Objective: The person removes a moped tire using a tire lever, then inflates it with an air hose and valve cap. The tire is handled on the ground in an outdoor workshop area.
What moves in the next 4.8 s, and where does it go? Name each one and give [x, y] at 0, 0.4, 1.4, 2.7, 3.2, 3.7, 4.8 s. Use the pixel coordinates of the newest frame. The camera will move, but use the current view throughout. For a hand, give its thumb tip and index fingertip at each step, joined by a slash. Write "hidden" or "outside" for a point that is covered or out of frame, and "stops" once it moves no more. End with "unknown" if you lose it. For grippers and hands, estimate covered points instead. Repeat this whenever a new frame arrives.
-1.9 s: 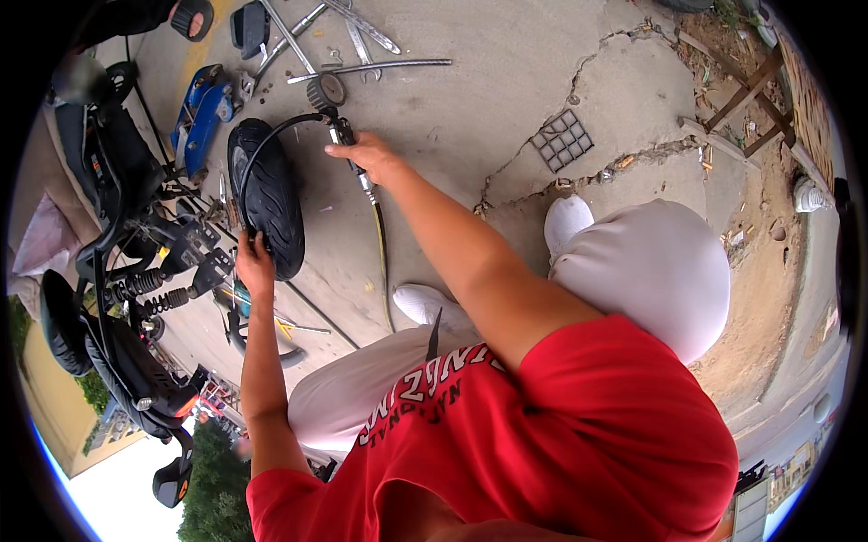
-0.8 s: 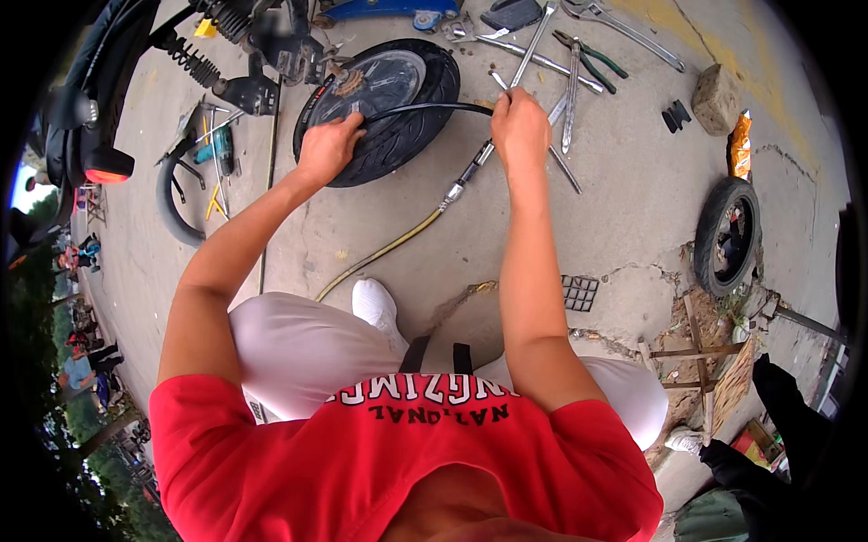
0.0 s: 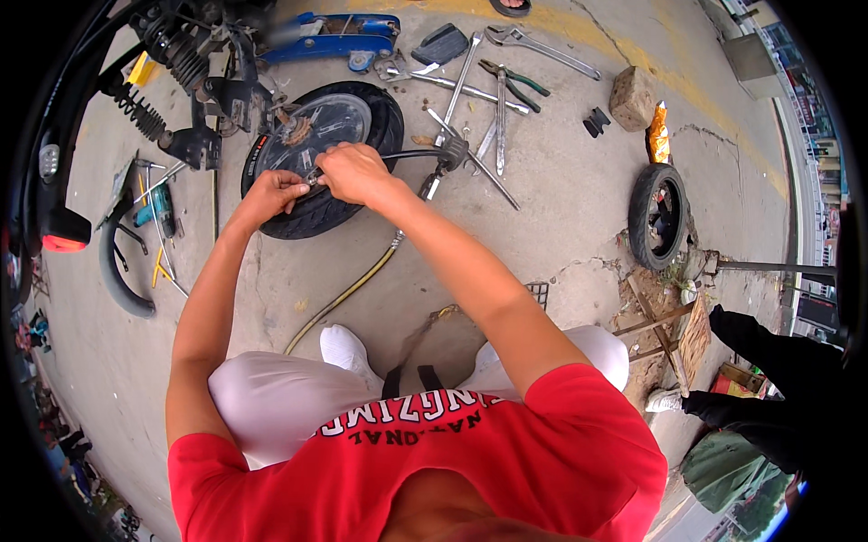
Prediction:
air inflator gun with gauge and hose: [437, 176] [436, 175] [430, 197] stops
small metal valve core tool: hidden hidden hidden hidden [466, 137] [469, 125] [424, 145]
tiny valve core: hidden hidden hidden hidden hidden [466, 122] [393, 130]
left hand: [306, 187]/[301, 193] [298, 187]/[292, 196] [284, 187]/[282, 197] [288, 186]/[287, 198] stops
right hand: [323, 180]/[327, 171] [319, 183]/[322, 175] [529, 312]/[520, 305] [477, 142]/[474, 138] [469, 136]/[469, 130] [465, 120]/[470, 119] [404, 130]/[391, 133]

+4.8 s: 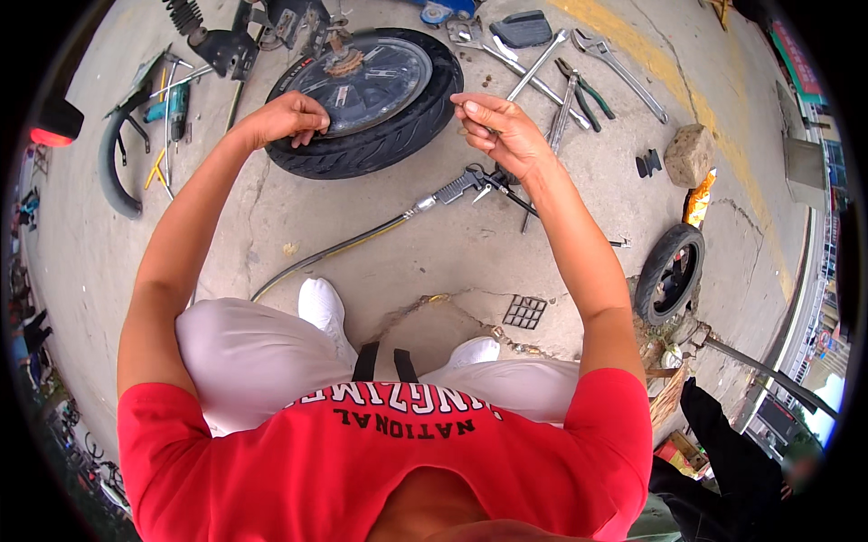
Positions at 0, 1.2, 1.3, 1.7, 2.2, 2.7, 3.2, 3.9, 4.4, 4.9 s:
small metal valve core tool: [481, 126] hidden hidden hidden hidden [405, 105] [404, 85] [343, 117] [339, 123] [336, 123]
tiny valve core: [454, 99] [327, 123] [327, 124] [330, 124] [334, 122] hidden hidden hidden hidden hidden
left hand: [326, 122]/[320, 132] [327, 128]/[329, 133] [329, 128]/[331, 134] [328, 127]/[335, 130] [330, 126]/[337, 129] [326, 122]/[324, 133] [319, 124]/[321, 135] [323, 124]/[330, 132] stops
right hand: [467, 103]/[450, 101] [333, 123]/[337, 121] [331, 124]/[337, 121] [336, 122]/[333, 119] [338, 120]/[337, 116] [424, 72]/[389, 76] [394, 93]/[387, 81] [353, 119]/[355, 110] [350, 124]/[345, 116] [355, 127]/[344, 116]

